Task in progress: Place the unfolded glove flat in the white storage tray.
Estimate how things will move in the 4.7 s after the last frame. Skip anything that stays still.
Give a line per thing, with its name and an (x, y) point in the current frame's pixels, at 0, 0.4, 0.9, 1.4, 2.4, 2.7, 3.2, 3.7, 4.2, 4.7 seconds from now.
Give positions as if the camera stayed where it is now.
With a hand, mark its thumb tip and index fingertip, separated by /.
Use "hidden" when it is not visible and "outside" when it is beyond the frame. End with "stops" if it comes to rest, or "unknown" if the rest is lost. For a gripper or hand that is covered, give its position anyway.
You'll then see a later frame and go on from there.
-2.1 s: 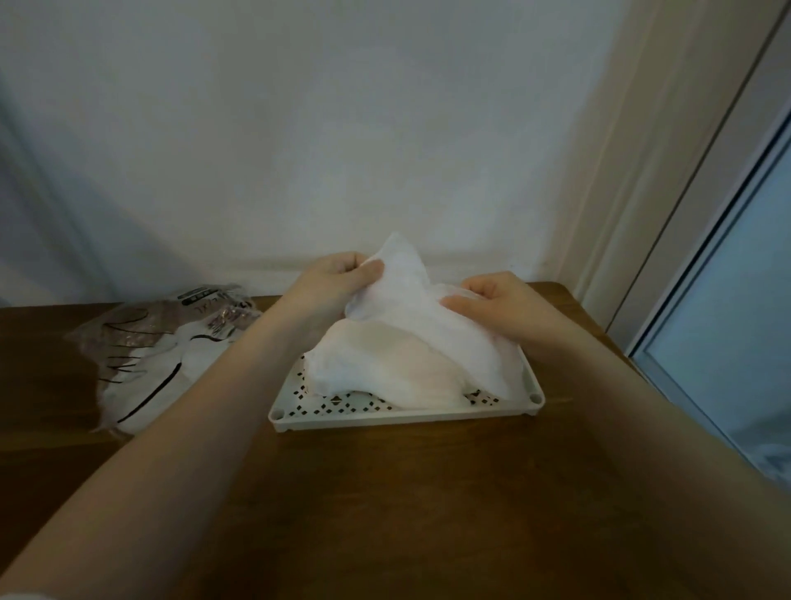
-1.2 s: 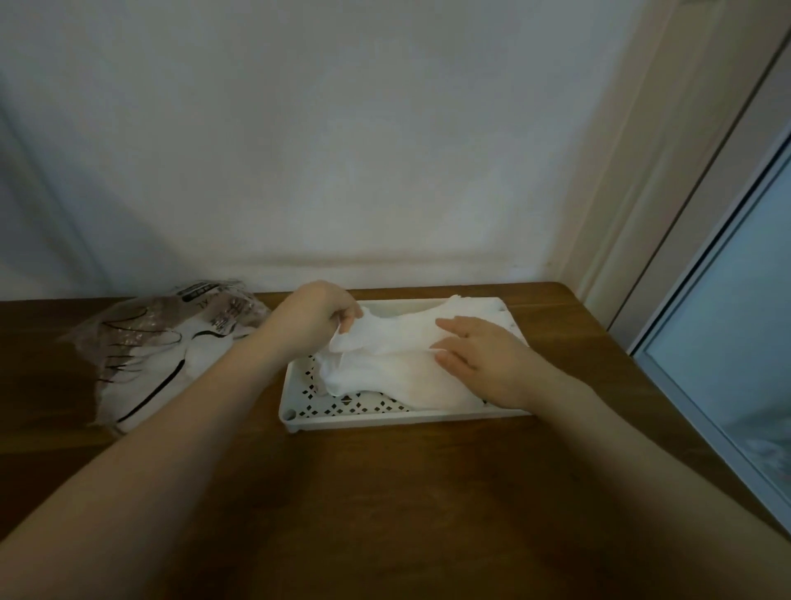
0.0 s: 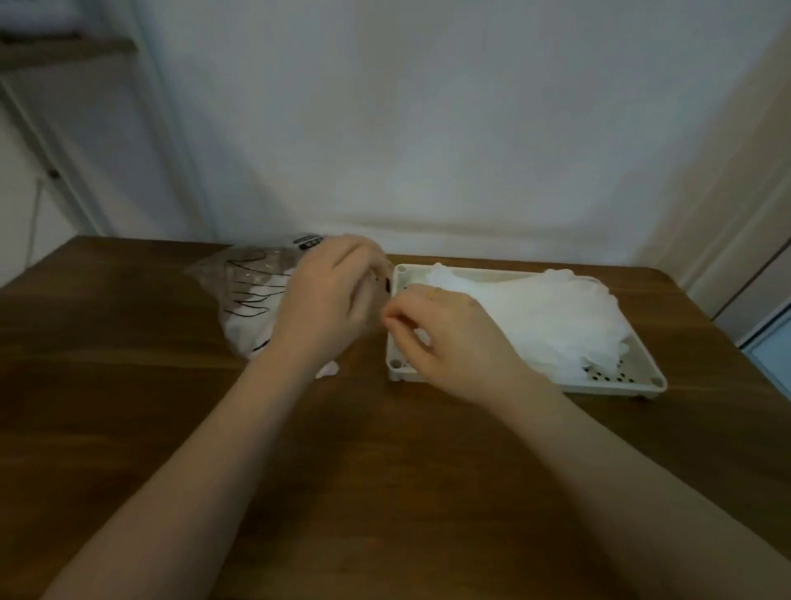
white disposable glove: hidden hidden hidden (321, 311) (327, 307) (322, 320) (331, 317) (344, 302) (330, 302) (350, 305)
bunch of white gloves: (257, 324) (310, 327) (302, 318) (298, 299) (285, 298) (285, 297) (281, 294) (285, 291) (271, 287) (289, 290)
left hand: (365, 270)/(377, 275) (287, 297)/(285, 269) (315, 326)/(274, 271) (305, 330)/(299, 317) (292, 319)/(299, 322) (272, 316)/(294, 319) (314, 319)/(310, 320) (289, 320)/(298, 310) (331, 315)/(319, 303) (329, 342)/(323, 321)
right hand: (381, 315)/(379, 320) (338, 325)/(340, 307) (323, 311)/(325, 313) (366, 272)/(366, 263) (349, 288)/(327, 281) (327, 308)/(326, 314) (331, 264)/(333, 320) (370, 266)/(361, 271) (327, 298)/(321, 297) (369, 268)/(354, 270)

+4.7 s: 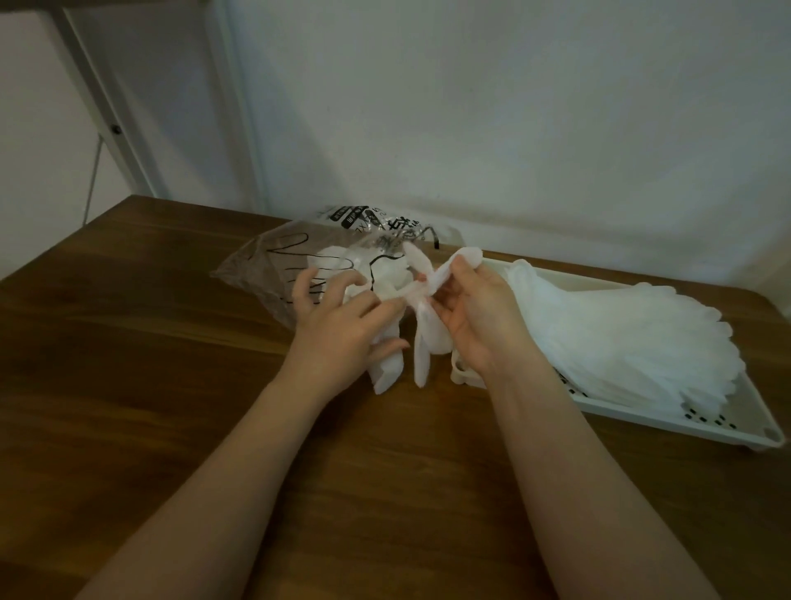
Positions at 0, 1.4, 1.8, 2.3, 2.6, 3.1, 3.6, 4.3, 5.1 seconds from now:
white disposable glove: (426, 297) (668, 350) (701, 402) (696, 330) (703, 289) (766, 207) (647, 296) (592, 329) (634, 337)
white disposable glove: hidden (441, 405) (441, 405) (441, 405) (441, 405) (441, 405) (441, 405) (441, 405) (416, 364)
bunch of white gloves: (358, 272) (338, 282) stops
left hand: (399, 335)/(394, 311) (589, 324)/(583, 305) (665, 331)/(697, 322) (605, 250)/(617, 251) (640, 212)/(646, 232) (684, 163)/(670, 179) (546, 282)/(535, 285) (537, 342)/(510, 312) (418, 270)/(438, 273)
right hand: (453, 258)/(435, 258) (784, 257)/(784, 334) (660, 311)/(617, 284) (689, 290)/(692, 297) (729, 270)/(711, 281) outside (641, 322)/(627, 327) (591, 383)/(639, 298) (425, 331)/(432, 320)

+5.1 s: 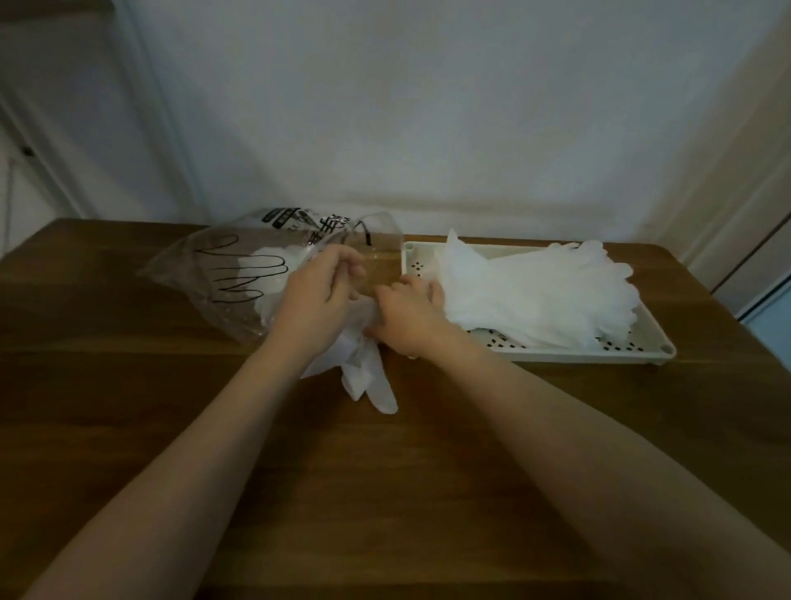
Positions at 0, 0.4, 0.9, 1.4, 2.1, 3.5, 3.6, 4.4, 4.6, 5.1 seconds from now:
white disposable glove: (358, 346) (375, 327) (437, 295) (495, 315) (531, 271) (632, 163) (640, 146) (518, 293) (512, 295) (529, 296)
left hand: (346, 259)/(365, 259) (369, 289)/(363, 275) (398, 237)/(427, 265) (452, 270)/(469, 275) (455, 238)/(482, 204) (558, 133)/(553, 141) (552, 128)/(546, 137) (471, 296)/(451, 305) (461, 304)/(440, 308) (442, 253)/(446, 236)
right hand: (366, 317)/(372, 306) (365, 269)/(368, 276) (458, 238)/(435, 220) (538, 251)/(496, 237) (567, 271)/(568, 256) (677, 144)/(661, 150) (676, 141)/(662, 143) (518, 313)/(549, 316) (523, 332)/(553, 283) (539, 235)/(566, 238)

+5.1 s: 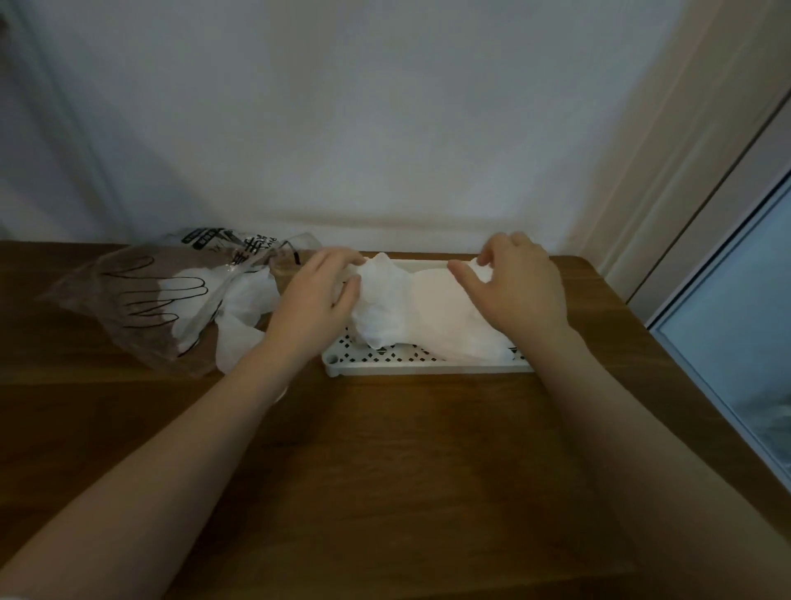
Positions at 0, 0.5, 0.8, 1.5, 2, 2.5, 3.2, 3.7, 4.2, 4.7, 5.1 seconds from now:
white disposable glove: (237, 340) (251, 364) (264, 338) (339, 331) (371, 348) (402, 302) (447, 283) (455, 289) (436, 301) (431, 308) (420, 306)
left hand: (356, 272)/(363, 255) (220, 295)/(248, 282) (275, 305)/(284, 298) (334, 326)/(348, 339) (385, 296)/(401, 318) (388, 227)/(413, 252) (341, 213)/(403, 259) (412, 263)/(417, 251) (383, 263)/(377, 249) (359, 295)/(372, 277) (363, 273)/(363, 266)
right hand: (447, 253)/(477, 254) (259, 365)/(276, 357) (258, 321)/(263, 318) (391, 248)/(366, 268) (438, 231)/(422, 227) (432, 229)/(400, 261) (475, 244)/(460, 251) (483, 280)/(477, 293) (446, 257)/(448, 227) (444, 344)/(461, 275) (404, 264)/(411, 262)

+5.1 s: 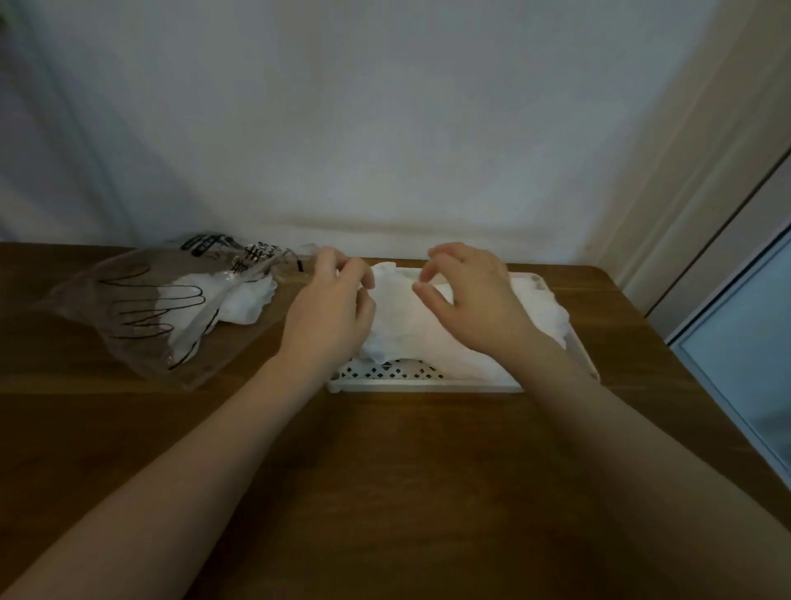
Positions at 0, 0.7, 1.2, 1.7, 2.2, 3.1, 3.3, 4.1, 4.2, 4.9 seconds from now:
white disposable glove: hidden hidden hidden hidden hidden (242, 303) (238, 300) (261, 280) (258, 276) (235, 283)
bunch of white gloves: (213, 304) (230, 297) (242, 289) (246, 332) (223, 321) (219, 360) (215, 358) (195, 332) (211, 333) (212, 342)
clear printed plastic bag: (176, 306) (158, 295) (179, 290) (175, 293) (142, 305) (130, 299) stops
left hand: (366, 284)/(366, 276) (194, 302)/(192, 260) (213, 298)/(209, 247) (207, 290)/(218, 265) (204, 272)/(210, 274) (260, 317)/(240, 290) (257, 314)/(234, 287) (237, 307)/(245, 271) (257, 319)/(259, 296) (216, 310)/(221, 306)
right hand: (410, 276)/(417, 273) (236, 325)/(237, 316) (243, 324)/(248, 316) (267, 288)/(259, 291) (243, 322)/(245, 284) (247, 294)/(249, 282) (244, 292)/(229, 302) (292, 261)/(282, 263) (280, 259)/(268, 262) (271, 265)/(261, 252)

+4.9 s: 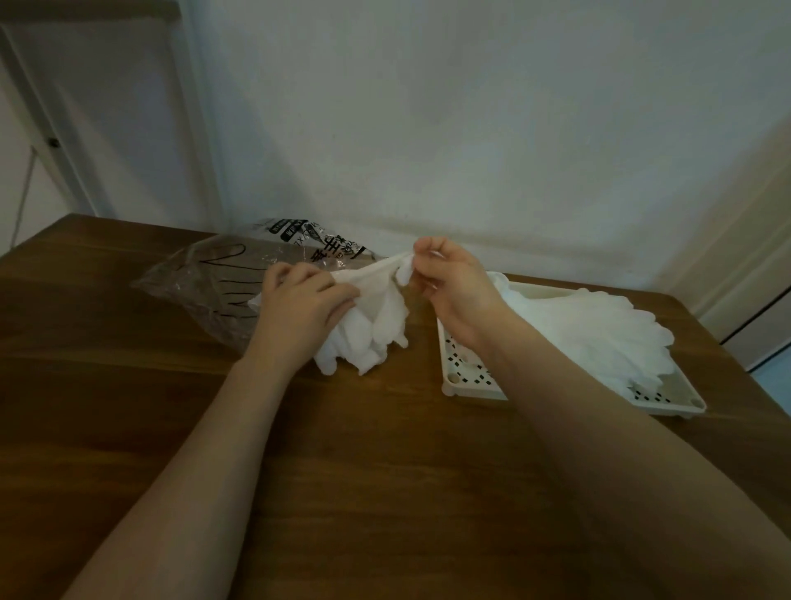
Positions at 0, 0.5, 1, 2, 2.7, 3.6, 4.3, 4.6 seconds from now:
white disposable glove: (371, 277) (466, 284) (542, 325) (628, 285) (586, 302) (549, 333) (573, 336) (573, 336)
bunch of white gloves: (361, 332) (362, 326) (362, 326) (362, 326) (362, 326) (362, 326) (371, 339) (357, 349)
left hand: (345, 301)/(347, 298) (368, 302)/(368, 269) (479, 302)/(485, 308) (575, 252)/(574, 267) (533, 259)/(539, 265) (498, 343)/(479, 318) (363, 299)/(368, 274) (364, 311)/(371, 308)
right hand: (410, 264)/(411, 250) (498, 221)/(509, 216) (586, 258)/(606, 244) (663, 284)/(654, 287) (622, 305)/(589, 283) (556, 370)/(587, 310) (390, 332)/(393, 321) (362, 325)/(367, 336)

